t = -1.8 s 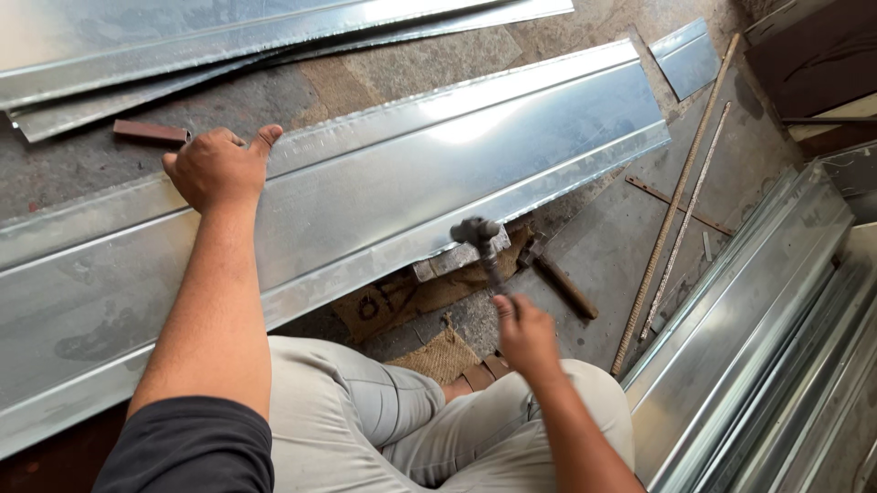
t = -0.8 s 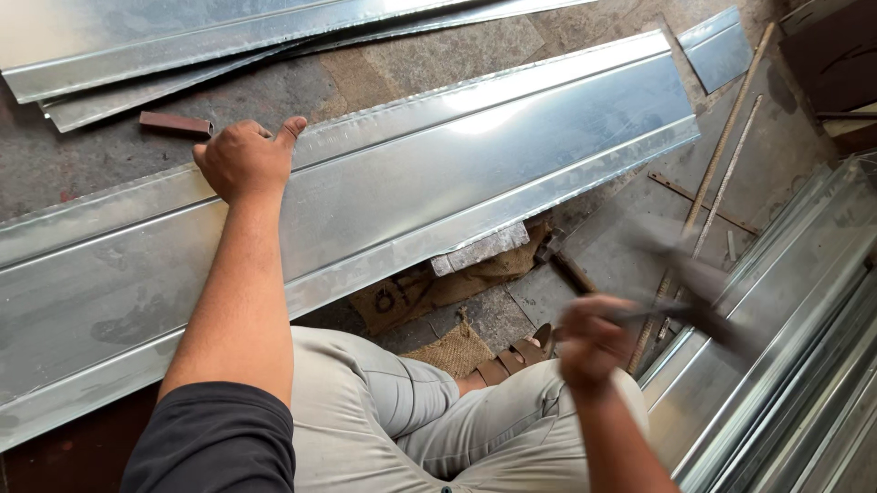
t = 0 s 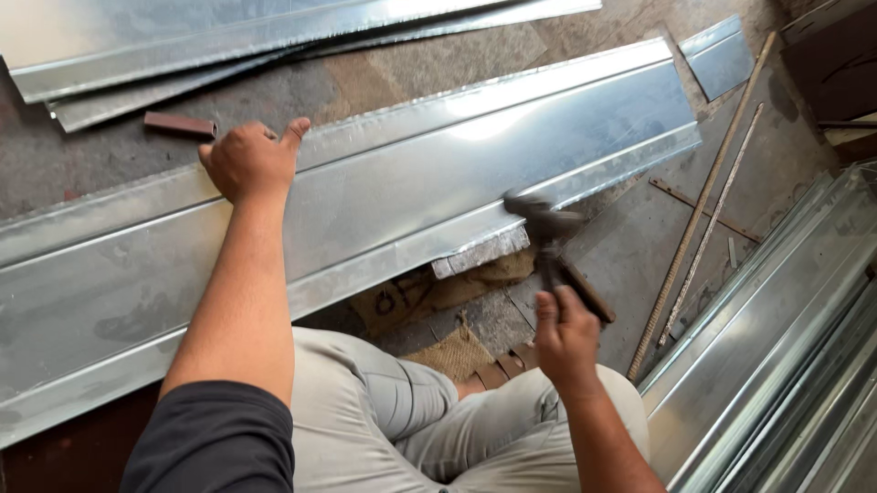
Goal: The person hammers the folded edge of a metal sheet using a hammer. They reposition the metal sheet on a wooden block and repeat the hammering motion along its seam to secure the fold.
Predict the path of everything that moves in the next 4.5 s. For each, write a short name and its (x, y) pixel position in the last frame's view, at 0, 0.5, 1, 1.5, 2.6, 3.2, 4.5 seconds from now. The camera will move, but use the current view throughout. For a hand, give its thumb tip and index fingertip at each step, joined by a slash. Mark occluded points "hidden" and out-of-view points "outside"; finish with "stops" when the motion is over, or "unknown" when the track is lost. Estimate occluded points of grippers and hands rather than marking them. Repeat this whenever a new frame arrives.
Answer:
long ribbed metal sheet: (334, 219) (341, 225) (350, 213) (358, 216) (361, 217) (371, 212) (384, 196)
dark metal-handled ball-peen hammer: (547, 253) (504, 264) (686, 242) (549, 259) (524, 264) (533, 266) (688, 226)
left hand: (310, 123)/(272, 156) (295, 162)/(251, 170) (287, 145)/(235, 171) (286, 148)/(231, 168) (290, 140)/(239, 166) (291, 139)/(248, 172) (313, 123)/(271, 159)
right hand: (543, 297)/(542, 308) (505, 299)/(515, 309) (646, 303)/(623, 301) (546, 296)/(546, 306) (524, 304)/(526, 314) (536, 311)/(535, 320) (622, 312)/(605, 312)

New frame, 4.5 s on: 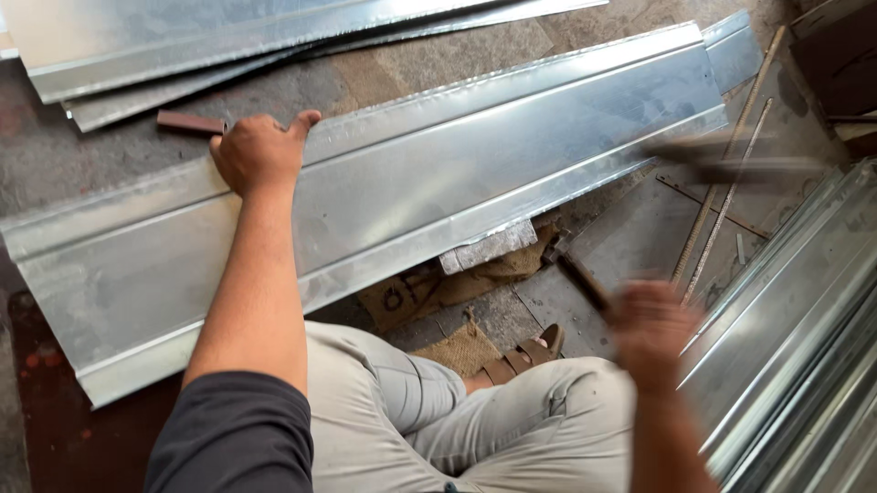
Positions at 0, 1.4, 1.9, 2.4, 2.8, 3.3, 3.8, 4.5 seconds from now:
long ribbed metal sheet: (391, 186) (393, 189) (388, 189) (384, 192) (380, 194) (382, 195) stops
dark metal-handled ball-peen hammer: (692, 212) (739, 400) (796, 372) (645, 261) (524, 261) (537, 257) stops
left hand: (321, 113)/(280, 149) (318, 111)/(281, 157) (310, 108)/(276, 148) (306, 108)/(274, 153) (303, 110)/(271, 159) (305, 110)/(275, 156) (298, 110)/(270, 154) (300, 117)/(273, 158)
right hand: (626, 298)/(610, 299) (589, 325)/(587, 308) (711, 352)/(686, 334) (593, 309)/(588, 309) (529, 300)/(536, 306) (535, 295)/(541, 301) (533, 304)/(539, 310) (538, 298)/(547, 308)

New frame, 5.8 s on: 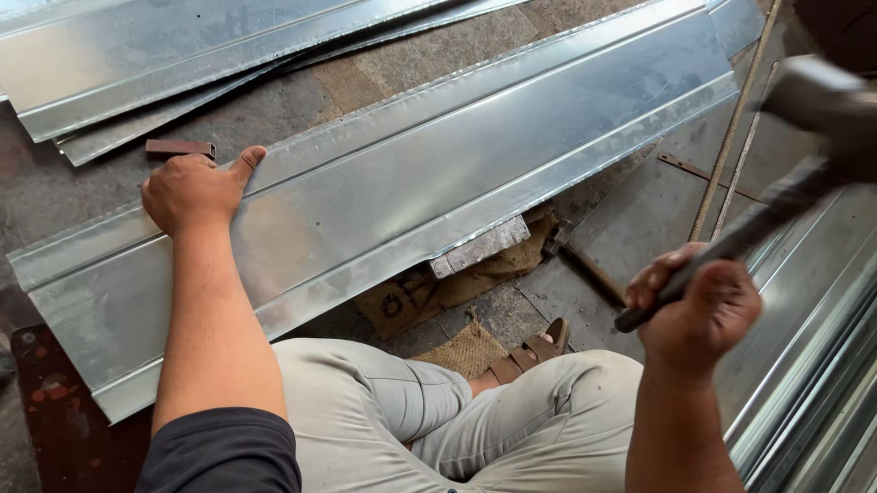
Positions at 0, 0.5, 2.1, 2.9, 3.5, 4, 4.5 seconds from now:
dark metal-handled ball-peen hammer: (767, 219) (516, 249) (528, 260) (581, 221) (646, 230) (568, 232) (550, 233)
left hand: (265, 155)/(210, 182) (259, 155)/(212, 189) (265, 145)/(224, 190) (256, 142)/(221, 187) (253, 140)/(226, 188) (247, 136)/(226, 181) (245, 132)/(223, 180)
right hand: (718, 273)/(673, 272) (522, 254)/(530, 252) (508, 272)/(509, 274) (586, 261)/(572, 257) (639, 278)/(609, 273) (569, 269)/(556, 267) (544, 269)/(536, 279)

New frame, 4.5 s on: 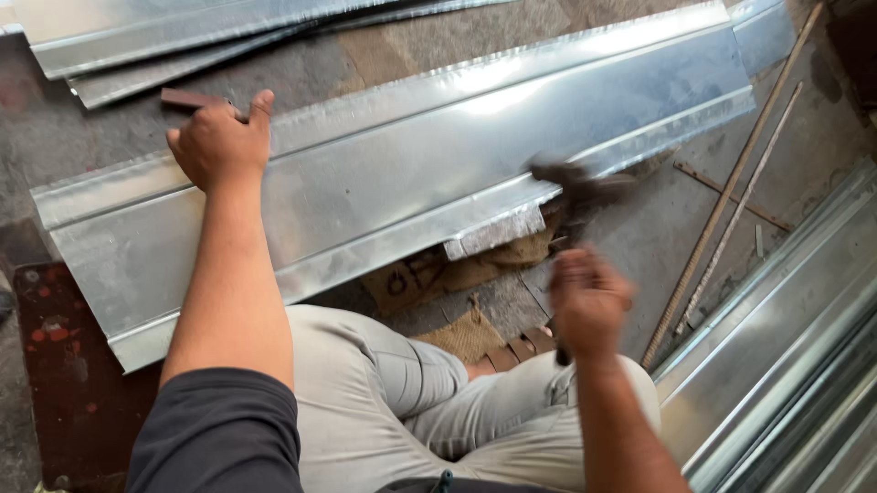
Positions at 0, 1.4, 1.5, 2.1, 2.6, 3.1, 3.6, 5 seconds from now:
long ribbed metal sheet: (408, 157) (440, 175) (451, 171) (458, 178) (454, 135) (396, 111) (373, 165) (432, 127)
dark metal-handled ball-peen hammer: (575, 226) (537, 246) (532, 246) (545, 247) (580, 257) (573, 303) (533, 336) (648, 297)
left hand: (271, 93)/(245, 142) (332, 127)/(300, 116) (320, 158)/(284, 123) (207, 312)/(168, 324) (167, 250)/(121, 264) (115, 216)/(95, 229) (143, 260)/(131, 260) (143, 192)/(121, 231)
right hand: (566, 261)/(556, 270) (534, 262)/(534, 267) (531, 263)/(531, 266) (546, 264)/(541, 267) (579, 245)/(567, 256) (585, 271)/(571, 288) (547, 315)/(528, 325) (625, 335)/(611, 324)

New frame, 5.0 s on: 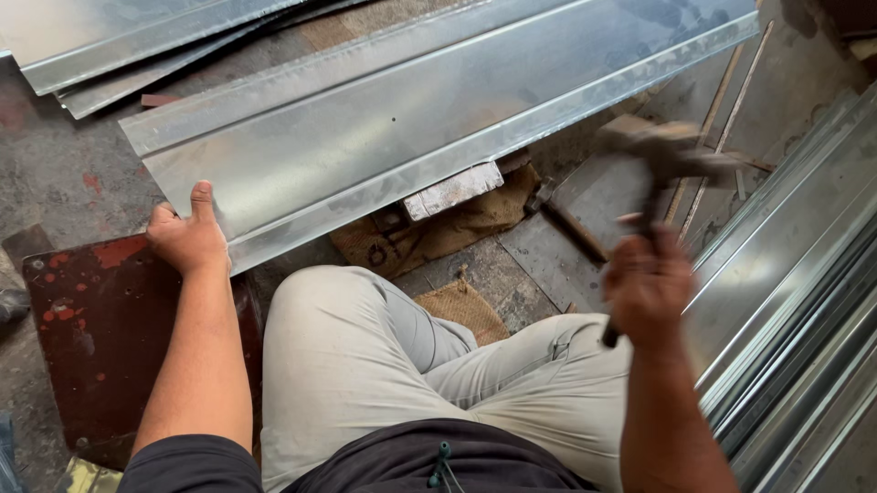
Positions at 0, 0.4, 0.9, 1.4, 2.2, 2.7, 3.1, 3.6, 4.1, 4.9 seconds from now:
long ribbed metal sheet: (445, 99) (446, 91) (449, 82) (451, 84) (459, 95) (463, 97) (465, 94) (465, 87) (456, 96) (444, 99)
dark metal-handled ball-peen hammer: (654, 205) (643, 209) (747, 217) (745, 169) (578, 192) (715, 257) (609, 146) (465, 187) (482, 202) (512, 176)
left hand: (206, 181)/(191, 217) (202, 176)/(192, 198) (209, 177)/(202, 195) (211, 178)/(197, 194) (221, 175)/(213, 193) (229, 178)/(218, 197) (229, 175)/(217, 199) (224, 170)/(212, 193) (218, 178)/(207, 206) (193, 178)/(175, 211)
right hand: (637, 240)/(624, 236) (555, 179)/(556, 180) (739, 238)/(698, 201) (716, 168)/(702, 159) (506, 198)/(512, 195) (567, 189)/(565, 183) (539, 193)/(547, 184) (476, 234)/(479, 221) (485, 229)/(488, 221) (517, 212)/(523, 197)

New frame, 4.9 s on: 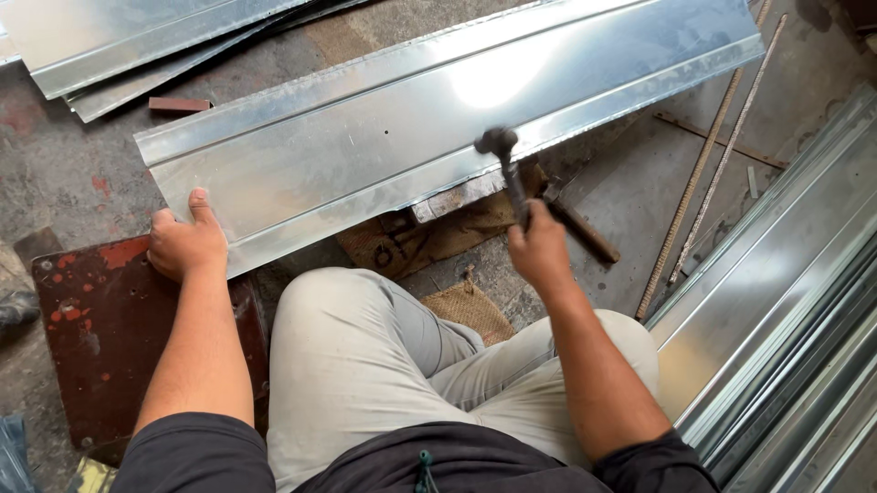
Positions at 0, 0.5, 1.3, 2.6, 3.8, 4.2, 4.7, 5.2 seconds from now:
dark metal-handled ball-peen hammer: (514, 185) (525, 192) (613, 141) (747, 177) (689, 191) (587, 132) (538, 150) (501, 186)
left hand: (201, 191)/(183, 224) (208, 194)/(191, 225) (212, 196)/(192, 223) (215, 193)/(196, 221) stops
right hand: (519, 221)/(525, 206) (525, 222)/(527, 219) (569, 185)/(572, 189) (668, 229)/(651, 199) (604, 235)/(591, 214) (579, 205)/(565, 195) (538, 203)/(531, 205) (511, 221)/(503, 228)

